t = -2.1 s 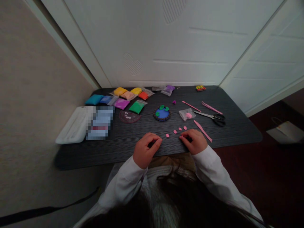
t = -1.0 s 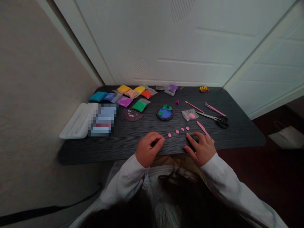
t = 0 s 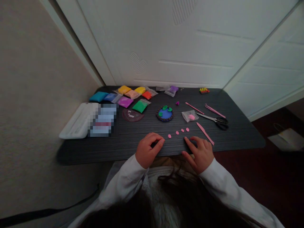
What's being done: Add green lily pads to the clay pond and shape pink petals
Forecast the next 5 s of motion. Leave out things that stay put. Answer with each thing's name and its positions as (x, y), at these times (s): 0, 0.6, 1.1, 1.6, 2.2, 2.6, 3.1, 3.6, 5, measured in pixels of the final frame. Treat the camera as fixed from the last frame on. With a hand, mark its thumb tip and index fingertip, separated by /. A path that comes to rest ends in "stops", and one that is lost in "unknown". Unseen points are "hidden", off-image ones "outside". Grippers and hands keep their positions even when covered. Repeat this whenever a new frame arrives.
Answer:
right hand: (185, 152)/(186, 138) (189, 140)/(189, 138) (188, 145)/(188, 136) (185, 147)/(186, 136) (190, 144)/(190, 134) (187, 146)/(185, 138) (187, 148)/(183, 138) (183, 152)/(183, 139) (182, 151)/(185, 135)

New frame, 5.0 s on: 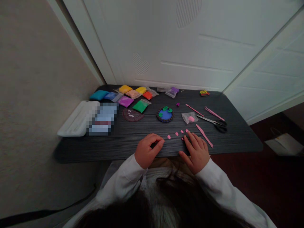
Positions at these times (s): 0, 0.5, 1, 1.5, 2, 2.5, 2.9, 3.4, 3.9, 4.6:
right hand: (182, 152)/(185, 137) (183, 152)/(182, 138) (183, 156)/(182, 139) (185, 155)/(181, 139) (186, 154)/(181, 139) (185, 154)/(183, 138) (186, 154)/(183, 138) (186, 155)/(183, 138) (182, 154)/(183, 138) (188, 143)/(184, 138)

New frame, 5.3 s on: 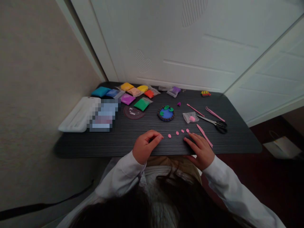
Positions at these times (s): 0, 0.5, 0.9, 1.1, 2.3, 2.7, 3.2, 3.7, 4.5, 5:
clear bag of pink clay: (190, 117) (190, 117) (190, 117) (190, 117) (190, 117) (190, 117) (190, 117) (190, 117) (189, 117) (187, 126)
left hand: (161, 137)/(163, 139) (161, 137)/(163, 139) (161, 137)/(163, 139) (161, 137)/(163, 139) (161, 137)/(163, 139) (161, 137)/(163, 139) (161, 137)/(163, 139) (162, 137)/(163, 139) (161, 136)/(162, 140) (167, 135)/(173, 131)
right hand: (187, 155)/(186, 139) (191, 153)/(185, 139) (191, 152)/(185, 139) (192, 153)/(185, 139) (189, 154)/(187, 138) (189, 147)/(184, 139) (190, 149)/(185, 141) (189, 149)/(185, 141) (192, 117)/(193, 109) (194, 129)/(194, 118)

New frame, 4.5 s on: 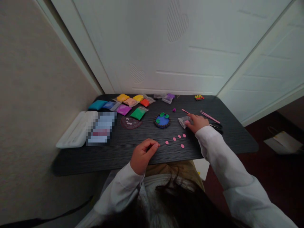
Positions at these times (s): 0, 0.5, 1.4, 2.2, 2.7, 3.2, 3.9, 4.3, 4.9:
clear bag of pink clay: (185, 122) (180, 134) (171, 150) (172, 150) (172, 150) (175, 148) (171, 149) (175, 145) (196, 115)
left hand: (157, 145)/(159, 148) (162, 144)/(167, 139) (171, 155)/(175, 148) (167, 155)/(172, 151) (169, 155)/(171, 152) (163, 153)/(166, 152) (169, 154)/(172, 151) (164, 149)/(166, 149) (161, 146)/(160, 146)
right hand: (187, 122)/(188, 115) (187, 135)/(187, 125) (178, 153)/(175, 140) (176, 155)/(176, 143) (175, 155)/(175, 144) (178, 154)/(179, 143) (173, 156)/(173, 145) (178, 151)/(179, 141) (196, 117)/(200, 112)

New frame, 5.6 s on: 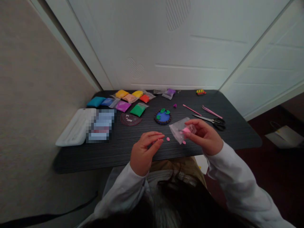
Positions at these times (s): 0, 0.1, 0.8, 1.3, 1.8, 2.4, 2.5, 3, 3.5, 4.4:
clear bag of pink clay: (182, 130) (177, 138) (169, 145) (171, 146) (190, 127) (187, 115) stops
small pink clay piece: hidden hidden hidden hidden (161, 138) (159, 138) (159, 138) (157, 137) (155, 136) (155, 145)
left hand: (162, 141)/(165, 138) (164, 143)/(167, 139) (169, 147)/(173, 141) (169, 148)/(171, 145) (160, 140)/(163, 137) (160, 141)/(160, 141) (160, 141)/(160, 144) (159, 138)/(160, 138) (155, 137)/(156, 133) (155, 154)/(156, 139)
right hand: (187, 134)/(186, 124) (183, 143)/(181, 132) (174, 150)/(169, 138) (174, 151)/(170, 140) (191, 130)/(191, 122) (188, 117)/(187, 111) (188, 116)/(188, 109) (204, 135)/(202, 124) (199, 144)/(197, 135) (195, 142)/(192, 137)

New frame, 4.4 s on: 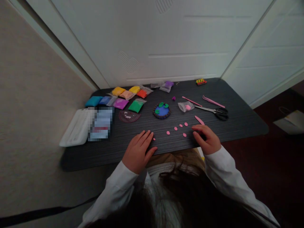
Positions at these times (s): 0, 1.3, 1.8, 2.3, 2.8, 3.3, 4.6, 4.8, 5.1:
left hand: (155, 148)/(155, 134) (156, 151)/(155, 135) (157, 151)/(155, 135) (153, 142)/(154, 136) (152, 141)/(152, 138) (146, 143)/(147, 136) (156, 148)/(156, 136) stops

